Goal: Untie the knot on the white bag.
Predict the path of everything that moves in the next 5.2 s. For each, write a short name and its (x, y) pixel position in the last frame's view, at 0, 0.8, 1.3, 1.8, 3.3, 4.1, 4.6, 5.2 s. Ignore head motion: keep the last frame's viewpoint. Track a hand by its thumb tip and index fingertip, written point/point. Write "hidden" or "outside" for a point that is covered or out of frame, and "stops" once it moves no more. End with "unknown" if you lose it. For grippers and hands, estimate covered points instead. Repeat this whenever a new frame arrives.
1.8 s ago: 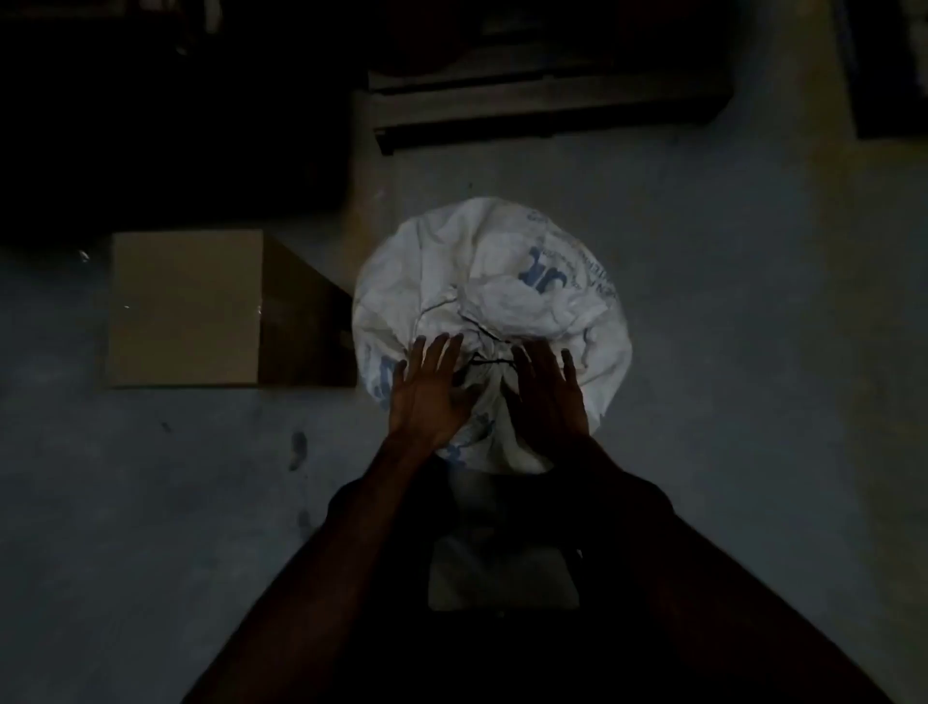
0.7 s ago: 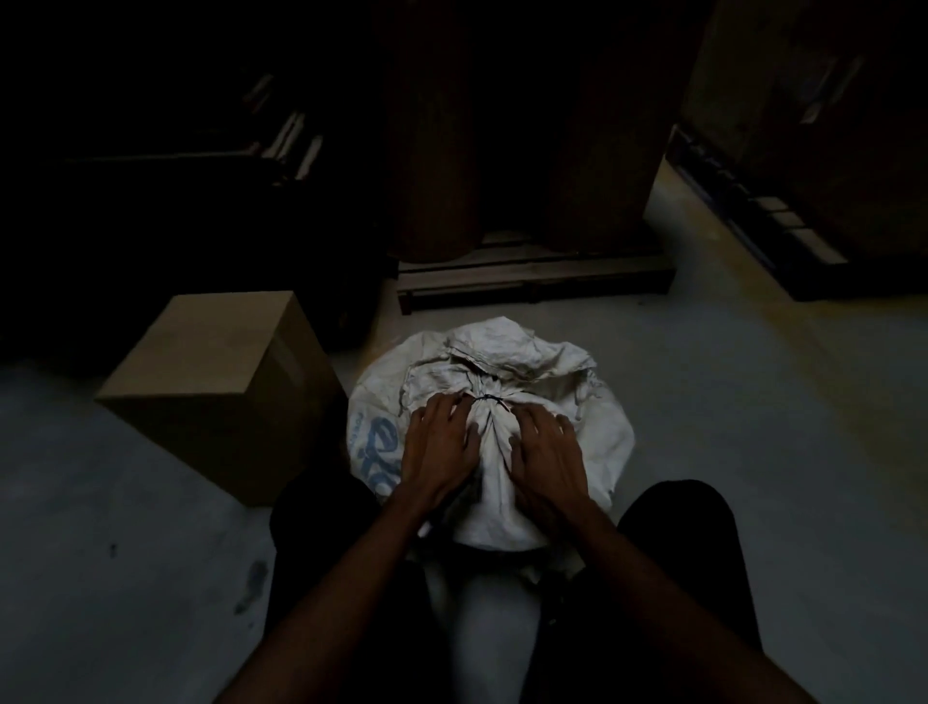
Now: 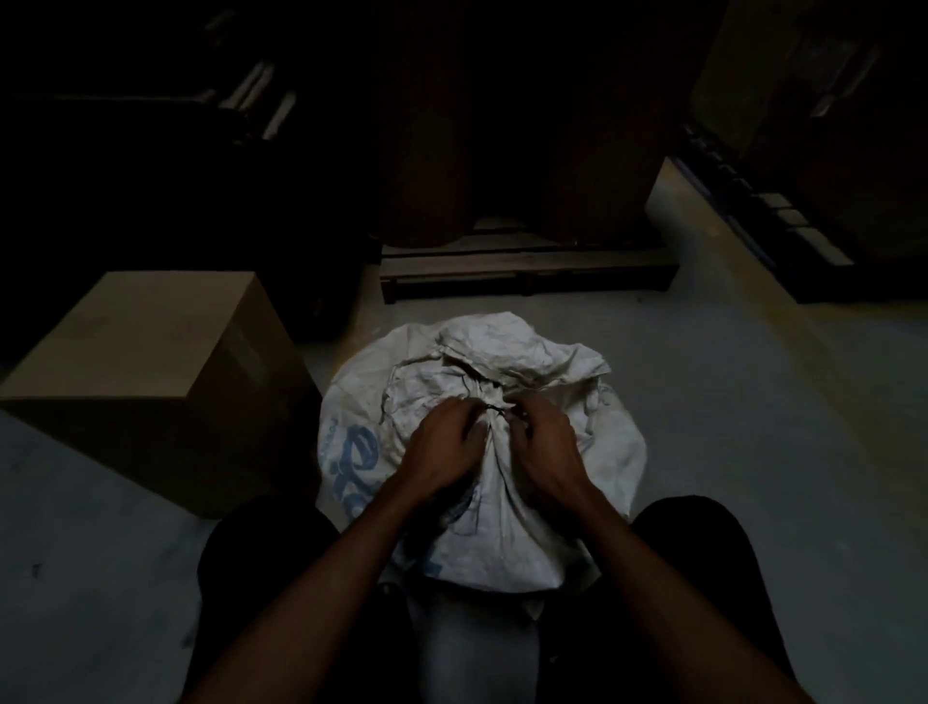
thin black rope: (496, 409) (495, 429) (496, 428) (493, 424) (490, 421) (488, 422) (473, 424) (471, 424)
left hand: (480, 421)/(481, 404) (485, 425)/(478, 419) (486, 426)/(482, 424) (478, 423)/(479, 416) (479, 415)/(473, 409) (477, 414)/(470, 410) (459, 417)/(458, 424) (461, 417)/(466, 424)
right hand: (514, 413)/(508, 400) (509, 435)/(504, 428) (506, 432)/(510, 416) (513, 432)/(508, 410) (503, 430)/(502, 424) (503, 434)/(500, 426) (489, 430)/(483, 420) (473, 435)/(470, 423)

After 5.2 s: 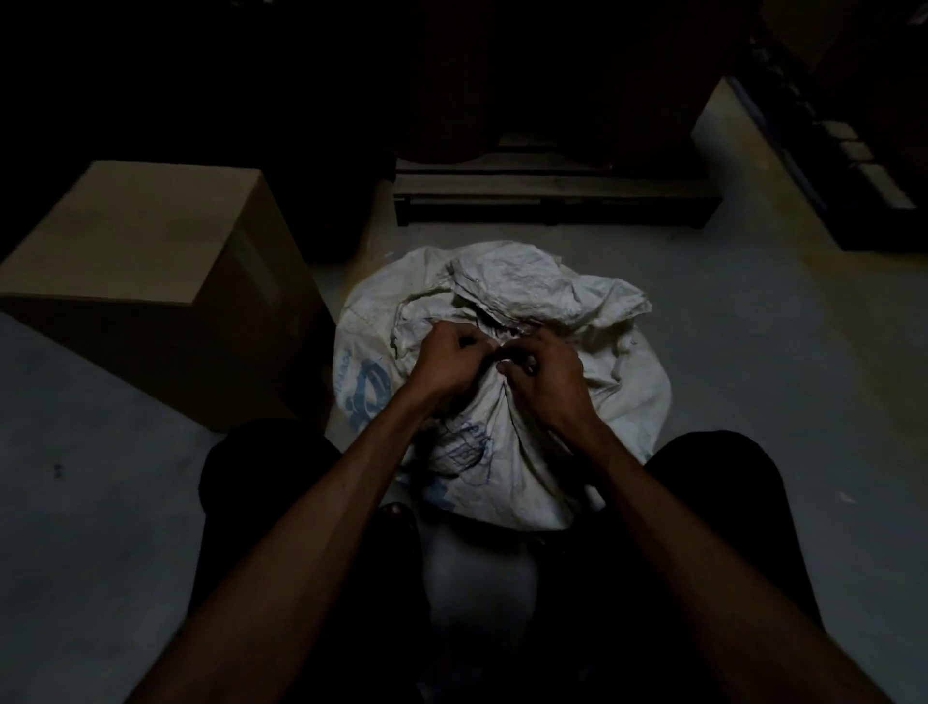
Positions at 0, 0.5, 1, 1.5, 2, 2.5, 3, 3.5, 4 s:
white woven sack: (500, 382) (501, 382) (504, 382) (505, 381) (505, 380) (509, 379) (488, 364) stops
thin black rope: (499, 353) (503, 357) (509, 357) (530, 345) (524, 340) (521, 327) (491, 265) (287, 195) (135, 199)
left hand: (490, 344)/(496, 351) (494, 365)/(499, 356) (503, 362)/(497, 357) (479, 340)/(476, 338) (527, 373)/(512, 333) (523, 347)/(522, 326) (485, 269)/(490, 264) (235, 162)/(241, 148) (126, 236)/(121, 223)
right hand: (502, 364)/(499, 351) (515, 361)/(514, 358) (522, 362)/(518, 360) (541, 350)/(533, 345) (533, 350)/(527, 343) (531, 330)/(526, 323) (500, 232)/(493, 228) (297, 212)/(296, 211) (121, 196)/(128, 200)

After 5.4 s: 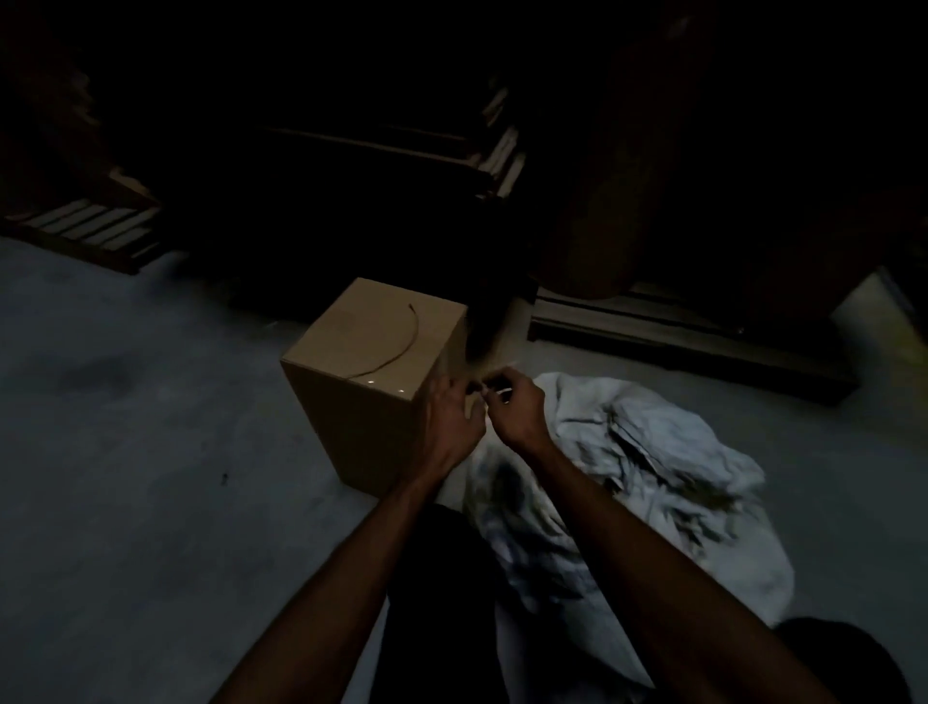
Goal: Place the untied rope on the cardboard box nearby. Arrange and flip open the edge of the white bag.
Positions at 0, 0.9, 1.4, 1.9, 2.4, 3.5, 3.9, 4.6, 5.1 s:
white woven sack: (638, 515) (650, 525) (648, 540) (649, 555) (632, 553) (677, 526) (662, 571) (652, 582) (669, 535)
left hand: (478, 400)/(477, 390) (654, 519)/(646, 463) (610, 562)/(618, 537) (628, 508)/(593, 486) (618, 598)/(584, 582) (578, 403)/(573, 354) (626, 450)/(618, 421) (602, 587)/(586, 488) (567, 375)/(568, 339)
right hand: (487, 392)/(485, 388) (641, 567)/(652, 532) (670, 579)/(698, 519) (633, 617)/(656, 585) (644, 625)/(661, 593) (776, 511)/(791, 505) (698, 551)/(732, 509) (759, 490)/(760, 479) (819, 454)/(821, 427)

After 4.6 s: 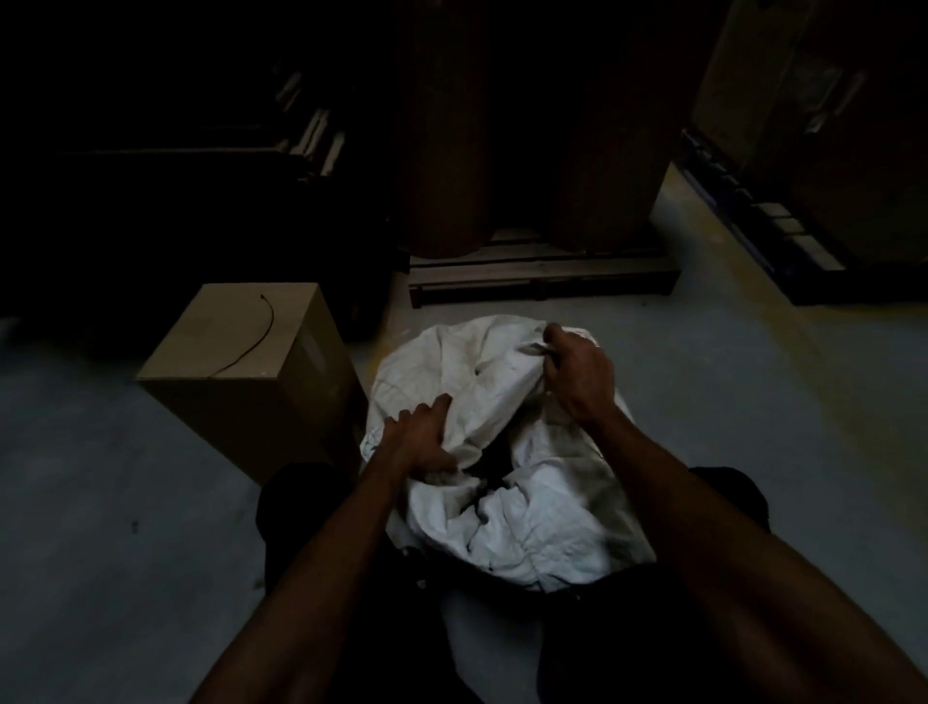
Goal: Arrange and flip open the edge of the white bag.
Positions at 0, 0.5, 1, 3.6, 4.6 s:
white woven sack: (500, 453) (499, 411) (487, 450) (488, 476) (483, 468)
left hand: (465, 470)/(445, 402) (393, 311)/(387, 281) (487, 376)/(473, 338) (561, 363)/(552, 344) (577, 337)/(557, 323)
right hand: (552, 355)/(551, 347) (576, 314)/(575, 294) (543, 350)/(546, 344) (547, 399)/(591, 348) (566, 388)/(617, 379)

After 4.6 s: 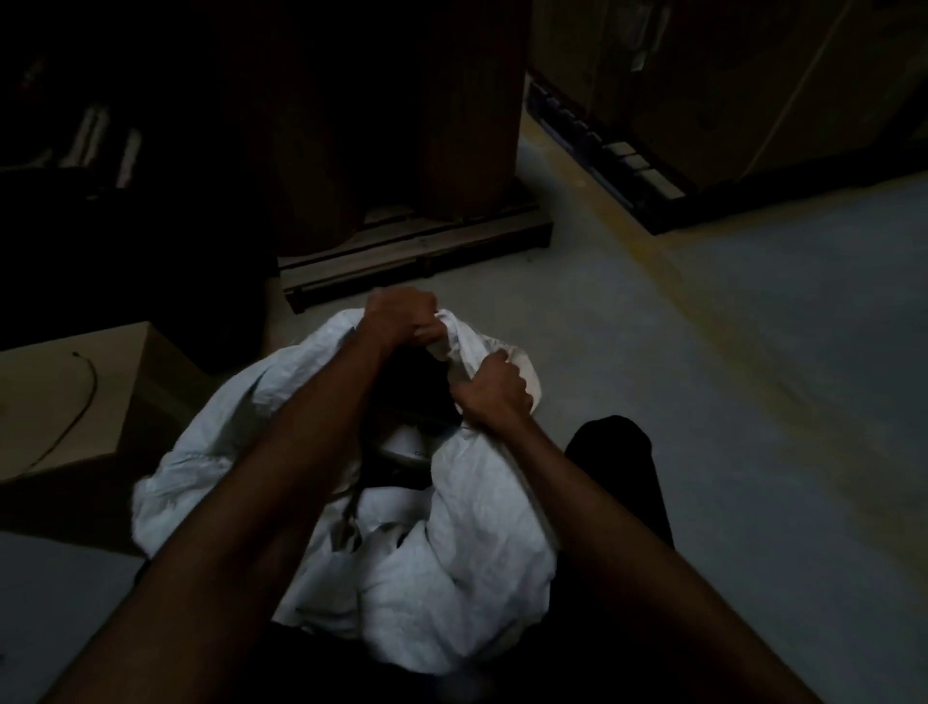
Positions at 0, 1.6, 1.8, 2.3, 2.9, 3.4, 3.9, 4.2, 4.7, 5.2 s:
white woven sack: (384, 486) (340, 426) (346, 432) (370, 435) (375, 425) (392, 424) (375, 418) (384, 424) (384, 418) (382, 414)
left hand: (450, 325)/(429, 313) (423, 418)/(406, 375) (409, 370)/(405, 367) (417, 435)/(422, 373) (407, 375)/(384, 368) (378, 435)/(379, 369) (362, 380)/(346, 376) (339, 415)/(326, 370) (320, 407)/(317, 423) (303, 391)/(270, 401)
right hand: (449, 382)/(499, 357) (455, 358)/(503, 324) (426, 394)/(414, 323) (459, 394)/(459, 362) (412, 418)/(403, 333) (446, 384)/(444, 357) (378, 417)/(371, 351) (377, 405)/(392, 369) (332, 448)/(360, 366) (341, 432)/(346, 369)

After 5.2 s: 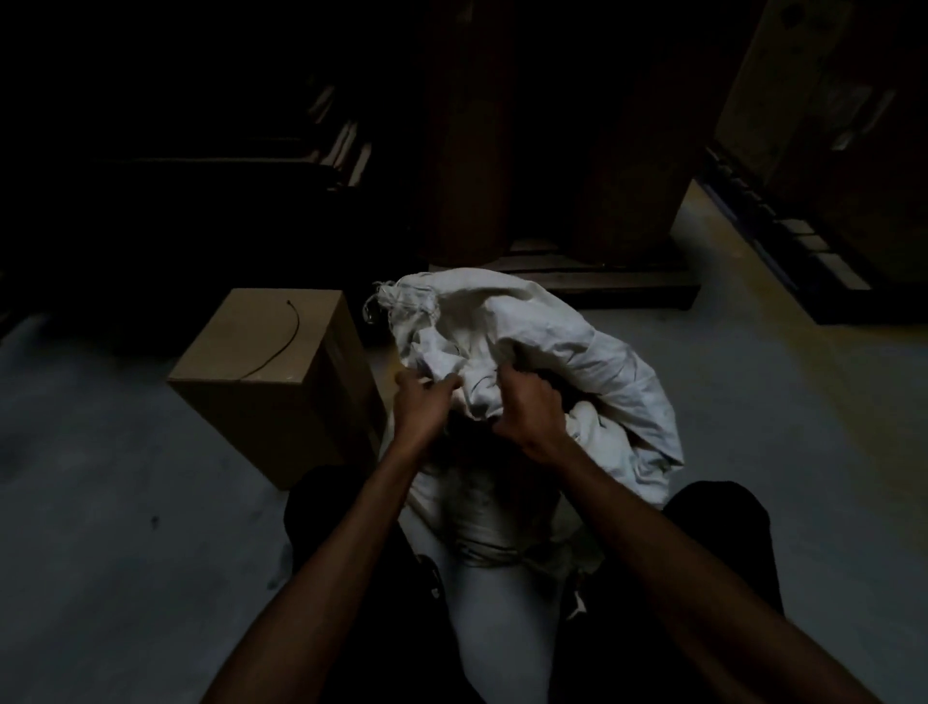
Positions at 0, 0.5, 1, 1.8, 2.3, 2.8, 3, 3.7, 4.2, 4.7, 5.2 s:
white woven sack: (522, 414) (512, 414) (502, 410) (509, 446) (508, 445) (507, 449) (506, 447) (508, 450) (515, 452) stops
left hand: (466, 373)/(429, 376) (441, 392)/(441, 385) (429, 381)/(439, 382) (449, 386)/(451, 372) (425, 358)/(420, 345) (454, 377)/(442, 362) (438, 359)/(441, 370) (497, 392)/(486, 327) (477, 382)/(471, 383) (511, 397)/(517, 352) (518, 370)/(496, 363)
right hand: (484, 418)/(501, 366) (474, 409)/(490, 392) (507, 351)/(500, 294) (526, 355)/(515, 318) (525, 347)/(520, 352) (509, 346)/(499, 342) (505, 348)/(528, 325) (510, 334)/(508, 341) (504, 406)/(546, 358) (541, 364)/(543, 364) (552, 423)/(580, 371)

